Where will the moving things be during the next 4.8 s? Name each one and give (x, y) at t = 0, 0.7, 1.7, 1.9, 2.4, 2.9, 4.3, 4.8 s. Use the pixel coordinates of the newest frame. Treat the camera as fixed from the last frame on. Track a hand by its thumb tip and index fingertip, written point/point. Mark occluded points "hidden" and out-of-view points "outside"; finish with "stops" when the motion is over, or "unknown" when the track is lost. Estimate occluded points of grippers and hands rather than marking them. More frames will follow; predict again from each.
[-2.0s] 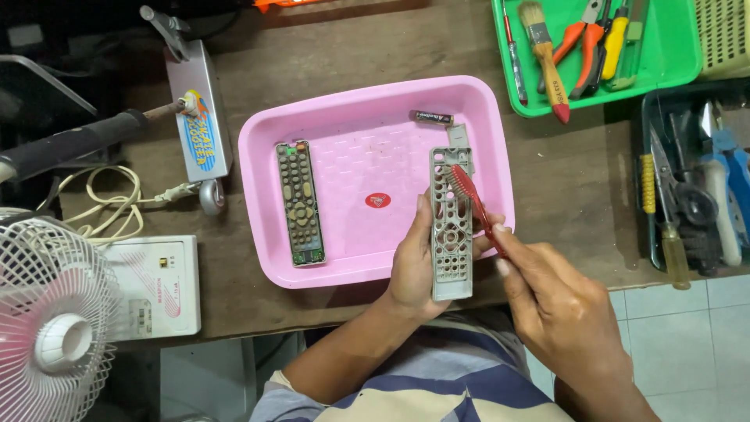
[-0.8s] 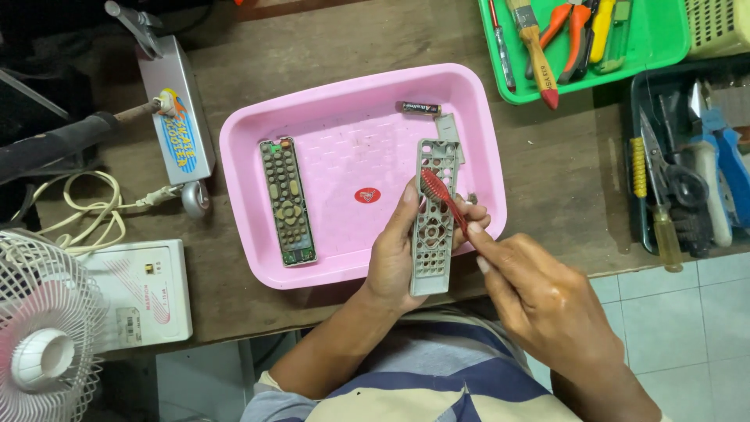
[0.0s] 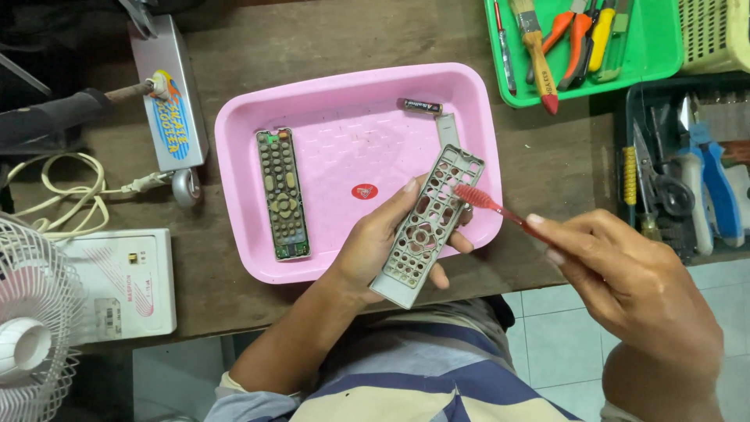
red toothbrush: (531, 230) (556, 191) (522, 180) (503, 176) (508, 175) (513, 176) (510, 192) (502, 192)
left hand: (416, 182)/(464, 191) (431, 196)/(479, 199) (421, 183)/(465, 191) (420, 183)/(464, 191) (423, 187)/(466, 201) (428, 190)/(468, 203) (425, 184)/(466, 185) (432, 192)/(470, 188)
right hand: (558, 257)/(533, 218) (579, 208)/(554, 173) (534, 194)/(519, 169) (518, 184)/(506, 169) (524, 185)/(510, 166) (525, 185)/(513, 166) (521, 202)/(519, 184) (513, 206)/(505, 189)

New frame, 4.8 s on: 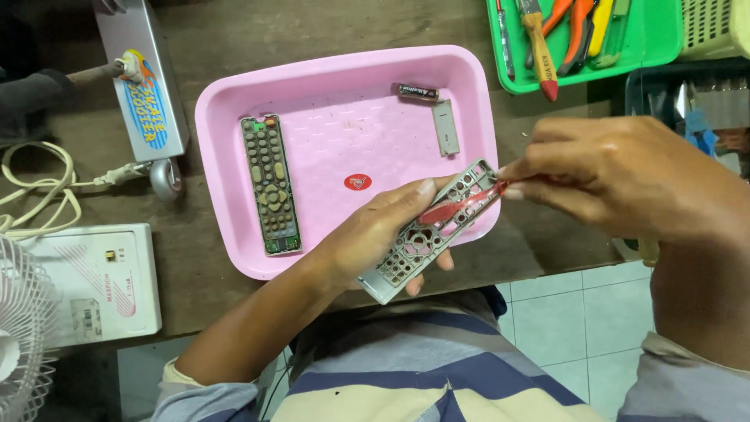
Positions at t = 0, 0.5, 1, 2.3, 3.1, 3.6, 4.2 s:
gray remote control front shell: (430, 231) (430, 229) (427, 230) (431, 225) (428, 229) (422, 218) (428, 190)
red toothbrush: (504, 185) (519, 181) (536, 172) (524, 195) (534, 175) (558, 140) (487, 218)
left hand: (432, 186)/(471, 181) (435, 189)/(469, 177) (431, 190)/(465, 179) (434, 184)/(466, 168) (432, 188)/(467, 174) (419, 176)/(455, 158) (400, 158)/(434, 140)
right hand: (516, 200)/(507, 182) (535, 192)/(527, 174) (547, 177)/(537, 160) (539, 203)/(521, 183) (543, 175)/(535, 157) (565, 144)/(558, 127) (457, 218)/(452, 207)

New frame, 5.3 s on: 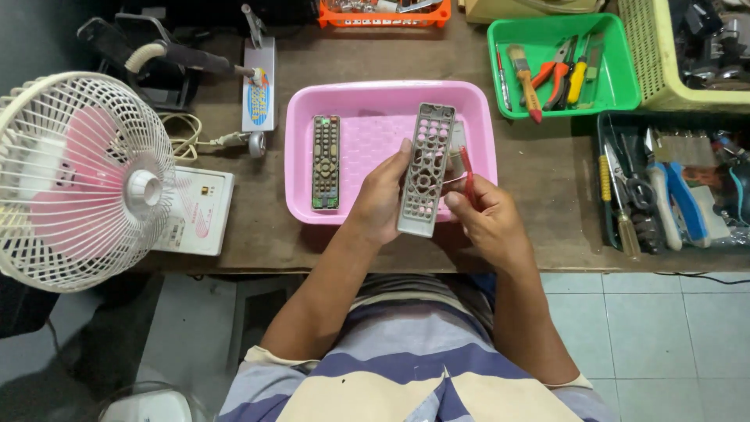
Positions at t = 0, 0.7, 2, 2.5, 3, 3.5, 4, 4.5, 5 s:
gray remote control front shell: (427, 169) (423, 171) (398, 164) (427, 202) (426, 202) (425, 200) (420, 204) stops
red toothbrush: (470, 188) (480, 187) (522, 202) (500, 212) (456, 199) (456, 225) (459, 199) (463, 225) (453, 231)
pink plastic tray: (391, 152) (391, 152) (413, 189) stops
left hand: (410, 139)/(445, 146) (400, 152)/(440, 152) (375, 143)/(419, 144) (404, 181)/(445, 185) (409, 187)/(440, 179) (404, 182)/(438, 180) (398, 183)/(438, 188) (395, 180)/(436, 182) (400, 179)/(425, 159)
right hand: (447, 191)/(444, 193) (487, 197)/(492, 167) (503, 223)/(513, 192) (495, 222)/(506, 188) (459, 220)/(452, 182) (460, 250)/(451, 204) (460, 224)/(452, 180) (467, 246)/(459, 203) (457, 256)/(441, 214)

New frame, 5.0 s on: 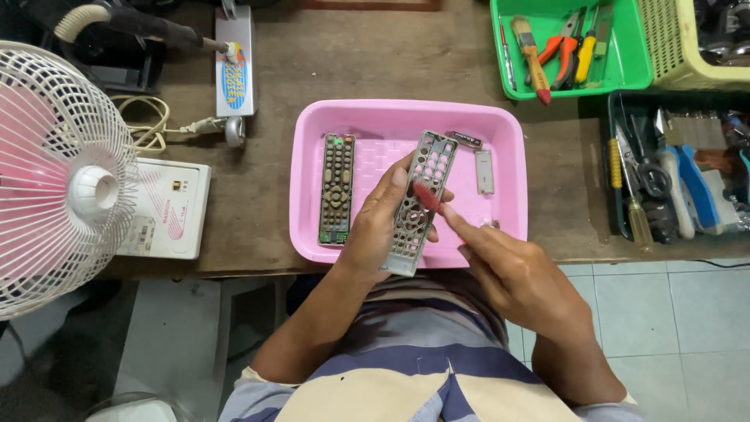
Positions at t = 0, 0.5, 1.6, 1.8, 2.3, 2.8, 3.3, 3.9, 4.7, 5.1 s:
gray remote control front shell: (420, 203) (421, 199) (400, 185) (403, 177) (398, 103) (398, 60) (407, 42) (406, 37) (417, 47) (416, 47)
red toothbrush: (462, 230) (455, 225) (509, 196) (536, 200) (542, 123) (549, 42) outside outside outside outside
left hand: (401, 172)/(427, 148) (402, 169)/(426, 144) (379, 155)/(421, 159) (387, 145)/(426, 156) (404, 63)/(424, 94) (404, 23)/(421, 60) (410, 1)/(438, 28) outside/(438, 20) (424, 11)/(447, 34) (422, 8)/(448, 30)
right hand: (466, 257)/(448, 211) (458, 243)/(444, 199) (522, 225)/(500, 200) (521, 213)/(526, 186) (596, 44)/(557, 61) unknown

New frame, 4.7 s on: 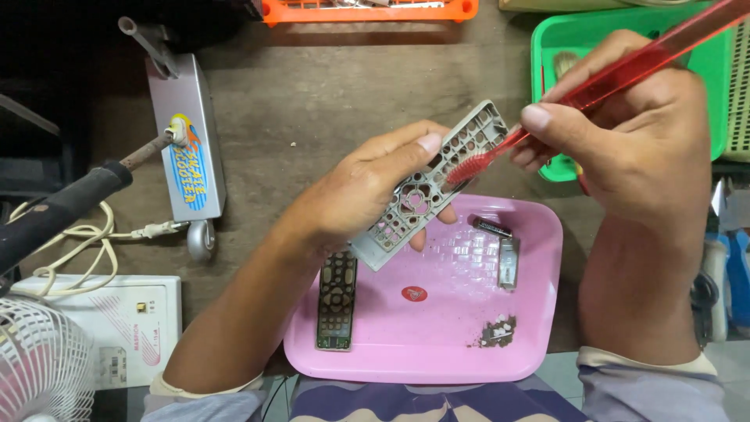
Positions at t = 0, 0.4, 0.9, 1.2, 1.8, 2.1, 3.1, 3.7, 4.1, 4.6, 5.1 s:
gray remote control front shell: (429, 184) (428, 187) (432, 192) (433, 189) (440, 196) (441, 198) (444, 197) (449, 199) (467, 120) (481, 151) (488, 169)
red toothbrush: (568, 103) (560, 109) (588, 113) (581, 108) (580, 107) (589, 96) (613, 80) (639, 70) (694, 69) (604, 88) (642, 95)
left hand: (442, 144)/(472, 158) (440, 145)/(474, 157) (441, 146)/(474, 164) (440, 142)/(470, 164) (445, 147)/(487, 160) (436, 125)/(486, 168) (437, 124)/(485, 158) (439, 123)/(487, 156) (452, 148)/(460, 127) (484, 196)/(457, 116) (400, 131)/(371, 183)
right hand: (518, 112)/(553, 102) (511, 120)/(544, 108) (553, 106)/(583, 101) (538, 106)/(573, 100) (535, 103)/(569, 97) (547, 90)/(583, 92) (575, 62)/(610, 68) (617, 35)/(652, 48) (693, 34)/(711, 37) (535, 129)/(518, 75) (570, 154)/(544, 76)

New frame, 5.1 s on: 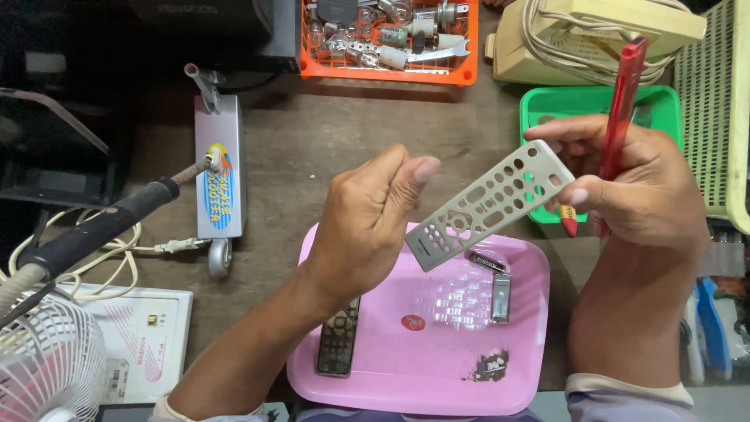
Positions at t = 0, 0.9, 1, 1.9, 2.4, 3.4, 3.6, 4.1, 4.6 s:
gray remote control front shell: (490, 205) (488, 189) (488, 182) (471, 193) (476, 204) (474, 201) (475, 201) (472, 201) (473, 210)
red toothbrush: (613, 152) (603, 146) (603, 139) (619, 141) (598, 145) (589, 145) (593, 151) (595, 147) (591, 157)
left hand: (427, 167)/(398, 207) (492, 245)/(483, 168) (484, 227)/(487, 167) (452, 174)/(489, 179) (460, 185)/(495, 195) (457, 188)/(490, 197) (459, 187)/(491, 203) stops
right hand: (558, 195)/(536, 134) (540, 170)/(536, 127) (555, 158)/(540, 117) (586, 152)/(582, 135) (570, 144)/(572, 143) (561, 145)/(564, 145) (569, 149)/(575, 148) (573, 144)/(577, 143) (564, 158)/(564, 155)

